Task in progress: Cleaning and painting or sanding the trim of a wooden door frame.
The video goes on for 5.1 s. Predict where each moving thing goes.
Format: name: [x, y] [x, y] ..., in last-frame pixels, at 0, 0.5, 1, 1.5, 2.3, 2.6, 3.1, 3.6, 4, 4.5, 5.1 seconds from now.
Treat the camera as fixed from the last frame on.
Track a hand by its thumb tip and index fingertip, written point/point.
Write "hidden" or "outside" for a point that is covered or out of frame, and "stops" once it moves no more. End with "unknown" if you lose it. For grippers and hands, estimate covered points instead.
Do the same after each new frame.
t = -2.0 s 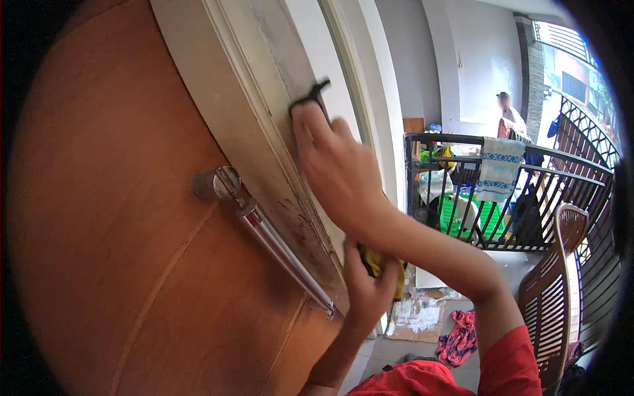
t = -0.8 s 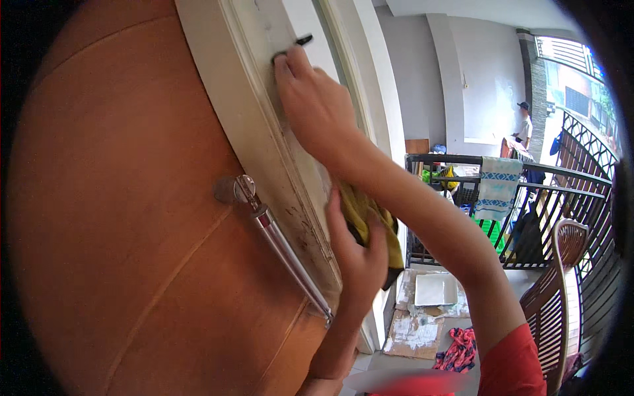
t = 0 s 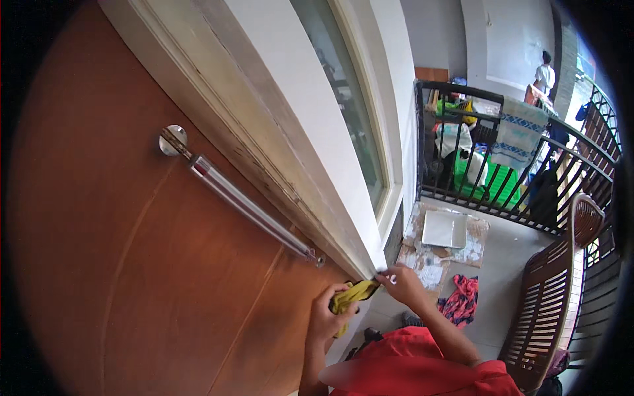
yellow and grey cleaning cloth: [352, 295] [334, 275] [385, 273] [372, 249] [318, 193] [315, 172] [318, 171] [316, 166] [323, 184] [341, 233] [339, 238]
left hand: [356, 305]/[350, 292] [334, 279]/[325, 277] [388, 306]/[379, 303] [362, 291]/[355, 286] [345, 259]/[328, 246] [339, 248]/[322, 230] [355, 248]/[324, 225] [349, 241]/[324, 221] [359, 255]/[335, 236] [370, 279]/[354, 262] [366, 284]/[350, 267]
right hand: [379, 280]/[381, 266] [370, 275]/[366, 263] [389, 257]/[391, 255] [373, 238]/[380, 225] [316, 208]/[323, 202] [315, 196]/[317, 185] [320, 198]/[321, 184] [320, 196]/[321, 186] [325, 211]/[324, 201] [342, 250]/[342, 239] [339, 254]/[342, 246]

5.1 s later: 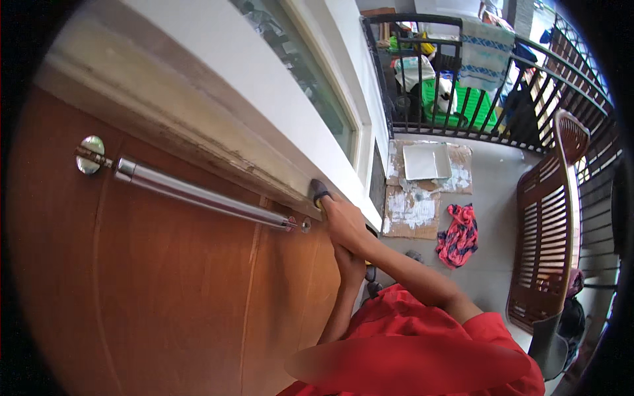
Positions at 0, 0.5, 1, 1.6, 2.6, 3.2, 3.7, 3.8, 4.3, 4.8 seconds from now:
yellow and grey cleaning cloth: [319, 195] [319, 195] [323, 231] [335, 232] [317, 206] [312, 206] [299, 197] [313, 208] [311, 206] [242, 143]
left hand: [361, 237]/[340, 222] [354, 241]/[336, 226] [303, 252]/[302, 231] [323, 235]/[319, 229] [324, 226]/[318, 216] [317, 232]/[311, 221] [304, 225]/[294, 216] [319, 229]/[312, 220] [317, 224]/[310, 218] [293, 214]/[268, 208]
right hand: [323, 212]/[324, 203] [322, 214]/[324, 208] [324, 208]/[309, 197] [331, 201]/[339, 200] [304, 173]/[296, 178] [313, 189]/[306, 198] [299, 177]/[305, 187] [310, 191]/[319, 199] [310, 188]/[316, 195] [246, 166]/[236, 124]

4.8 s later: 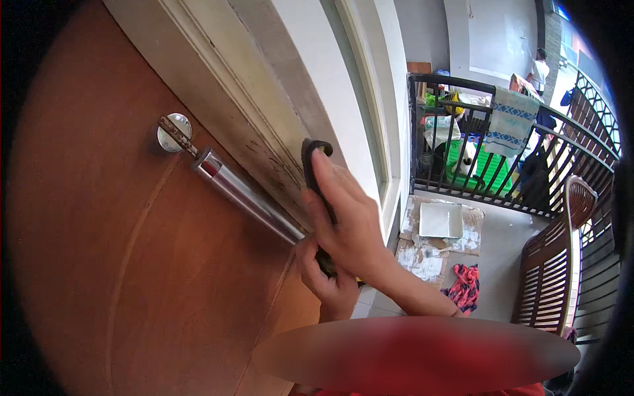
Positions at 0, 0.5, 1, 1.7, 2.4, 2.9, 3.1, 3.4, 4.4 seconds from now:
yellow and grey cleaning cloth: [314, 173] [325, 183] [321, 178] [288, 125] [304, 156] [282, 100] [333, 186] [268, 91] [399, 289]
left hand: [341, 247]/[320, 237] [356, 249]/[336, 242] [354, 244]/[333, 237] [349, 211]/[322, 199] [350, 221]/[328, 209] [343, 202]/[319, 186] [370, 223]/[349, 208] [340, 192]/[303, 176] [405, 287]/[402, 274]
right hand: [315, 195]/[317, 156] [338, 227]/[321, 188] [332, 224]/[314, 187] [315, 179]/[284, 137] [321, 198]/[294, 166] [295, 149]/[273, 114] [339, 212]/[324, 188] [262, 157]/[262, 98] [386, 260]/[382, 248]

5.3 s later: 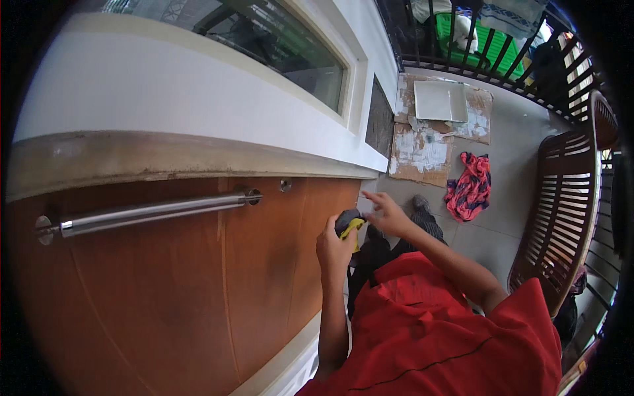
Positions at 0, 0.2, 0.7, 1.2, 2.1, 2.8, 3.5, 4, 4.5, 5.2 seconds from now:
yellow and grey cleaning cloth: [349, 226] [337, 223] [336, 194] [332, 199] [348, 218] [361, 216] [295, 177] [249, 176] [105, 159] [196, 174]
left hand: [352, 228]/[338, 217] [340, 222]/[327, 210] [337, 221]/[333, 207] [331, 214]/[329, 210] [341, 217]/[335, 211] [341, 197]/[334, 191] [301, 185]/[302, 174] [257, 193]/[248, 186] [147, 169]/[123, 169] [235, 175]/[201, 170]
right hand: [365, 214]/[366, 195] [357, 217]/[348, 199] [347, 174]/[346, 173] [335, 166]/[345, 166] [353, 208]/[351, 200] [357, 196]/[351, 187] [295, 187]/[283, 161] [276, 198]/[247, 177] [154, 177]/[96, 160] [242, 189]/[190, 162]

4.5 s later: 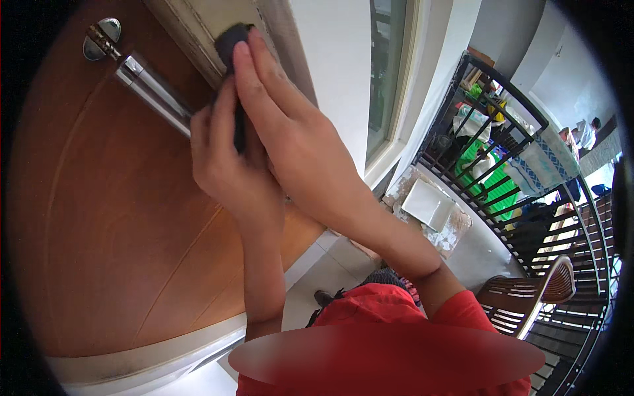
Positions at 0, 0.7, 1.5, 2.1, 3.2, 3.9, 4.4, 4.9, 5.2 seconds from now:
yellow and grey cleaning cloth: [234, 59] [270, 145] [296, 194] [261, 109] [280, 136] [303, 172] [293, 143] [326, 202] [324, 193]
left hand: [254, 107]/[233, 84] [295, 171]/[276, 145] [307, 210]/[295, 194] [265, 125]/[263, 118] [286, 154]/[286, 129] [312, 184]/[306, 163] [300, 158]/[294, 131] [334, 210]/[329, 196] [331, 198]/[326, 184]
right hand: [262, 121]/[242, 53] [296, 187]/[286, 135] [317, 219]/[317, 194] [288, 183]/[281, 132] [315, 210]/[302, 163] [370, 208]/[357, 174] [423, 199]/[415, 176] [431, 195]/[426, 176] [430, 190]/[426, 172]

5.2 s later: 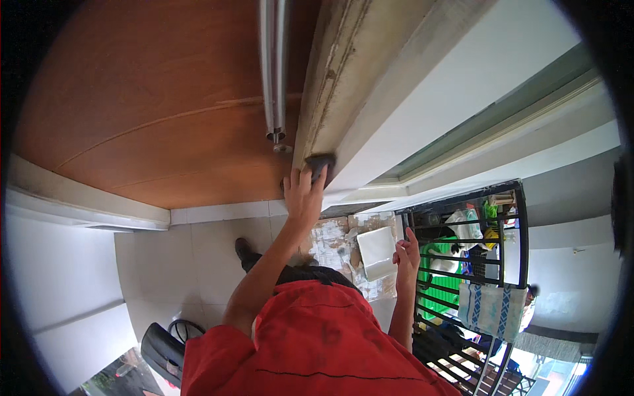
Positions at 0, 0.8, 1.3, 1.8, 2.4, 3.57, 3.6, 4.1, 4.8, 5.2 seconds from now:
yellow and grey cleaning cloth: [317, 169] [297, 230] [262, 236] [278, 203] [260, 219] [258, 213] [259, 216] [265, 218] [278, 187] [278, 187]
small white scraper: hidden hidden hidden hidden hidden hidden hidden hidden [304, 199] [305, 185]
left hand: [318, 179]/[325, 164] [289, 229]/[303, 221] [250, 238]/[256, 233] [273, 216]/[273, 207] [267, 200]/[267, 196] [249, 184]/[253, 186] [252, 186]/[255, 188] [267, 188]/[272, 189] stops
right hand: [398, 247]/[407, 231] [324, 242]/[322, 235] [279, 242]/[279, 246] [281, 203]/[289, 210] [283, 194]/[289, 194] [279, 179]/[302, 178] [281, 183]/[302, 183] [283, 190]/[296, 188] [299, 198]/[308, 200] [290, 191]/[303, 189]

